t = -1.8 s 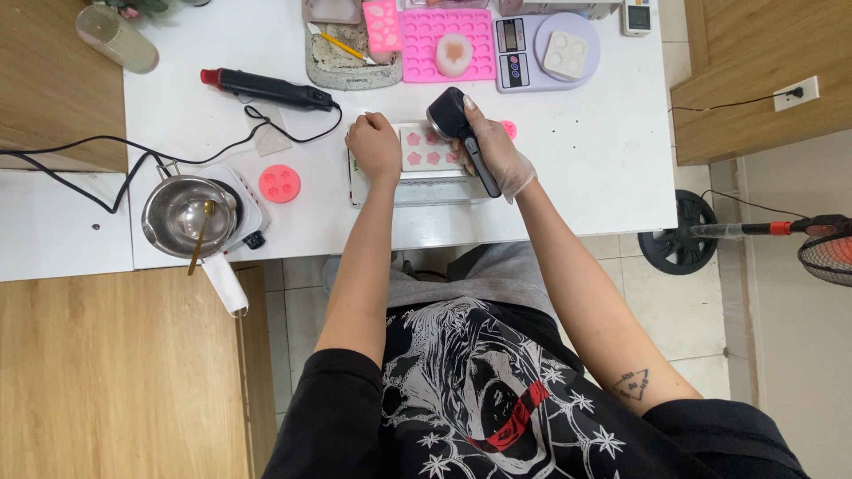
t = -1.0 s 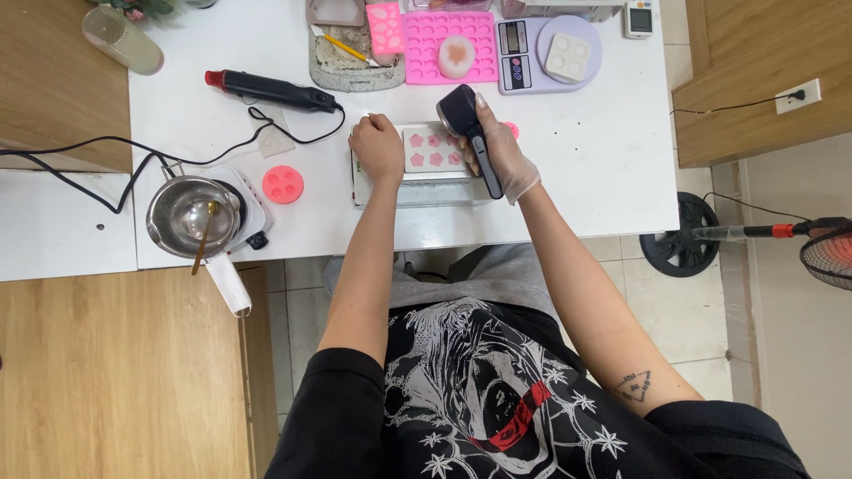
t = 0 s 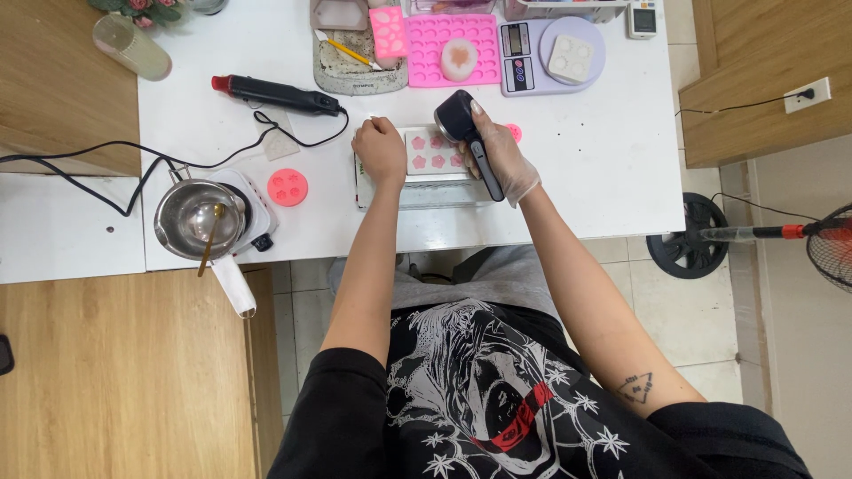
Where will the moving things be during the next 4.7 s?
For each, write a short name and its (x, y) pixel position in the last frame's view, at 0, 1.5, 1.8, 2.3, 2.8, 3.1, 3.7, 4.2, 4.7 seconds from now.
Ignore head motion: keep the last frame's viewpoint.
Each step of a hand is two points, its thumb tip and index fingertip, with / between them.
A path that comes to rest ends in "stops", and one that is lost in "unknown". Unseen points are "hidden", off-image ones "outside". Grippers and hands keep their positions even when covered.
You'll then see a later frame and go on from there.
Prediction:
left hand: (376, 118)/(384, 131) (373, 117)/(377, 127) (412, 155)/(378, 133) (453, 180)/(437, 121) (438, 179)/(435, 127) (421, 187)/(433, 128) (442, 215)/(394, 129) (455, 194)/(400, 134) (428, 191)/(418, 108)

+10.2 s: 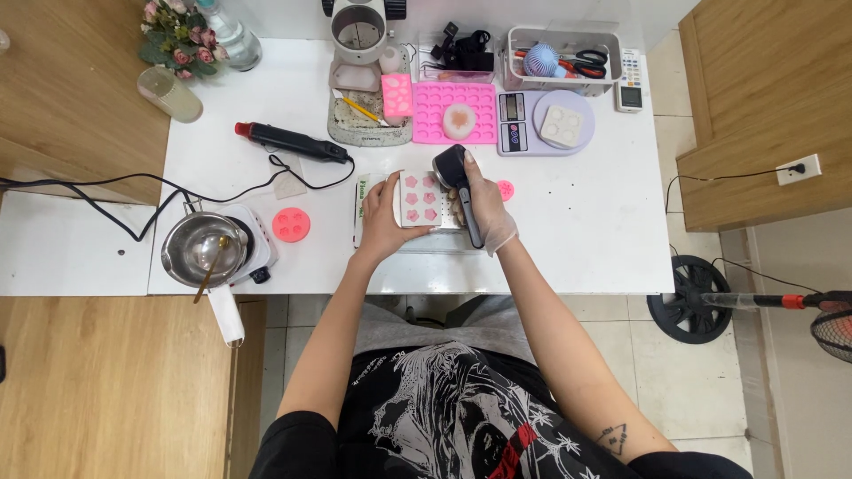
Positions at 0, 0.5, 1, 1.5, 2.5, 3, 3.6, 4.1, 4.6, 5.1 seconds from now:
black handheld mini fan: (458, 185) (466, 180) (458, 180) (449, 181) (436, 187) stops
right hand: (471, 153)/(454, 196) (483, 150)/(461, 191) (474, 149)/(455, 193) (458, 153)/(443, 189) (427, 170)/(438, 191) stops

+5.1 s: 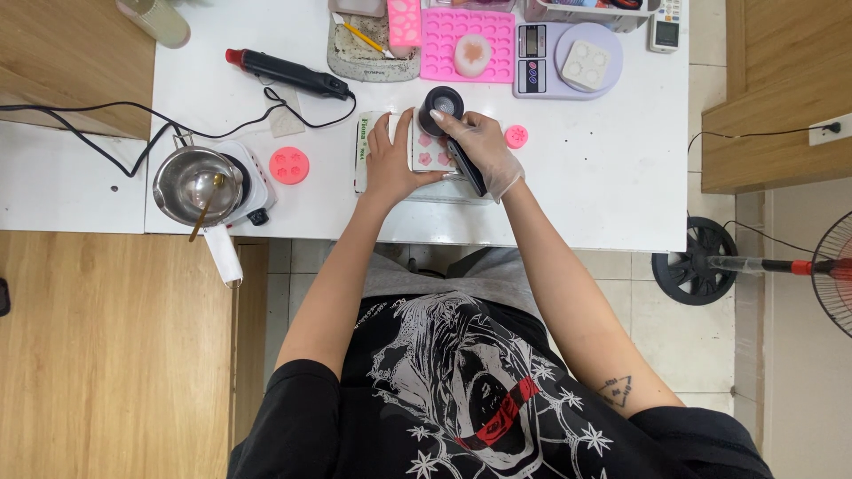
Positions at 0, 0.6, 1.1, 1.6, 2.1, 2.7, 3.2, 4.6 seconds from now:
black handheld mini fan: (450, 130) (450, 131) (449, 131) (451, 132) (454, 140) (459, 138) (461, 138) (477, 138)
right hand: (437, 115)/(447, 135) (437, 115)/(447, 136) (437, 114)/(444, 135) (441, 114)/(444, 134) (446, 119)/(447, 141) (456, 113)/(449, 136) (459, 111)/(450, 135) (493, 107)/(468, 146)

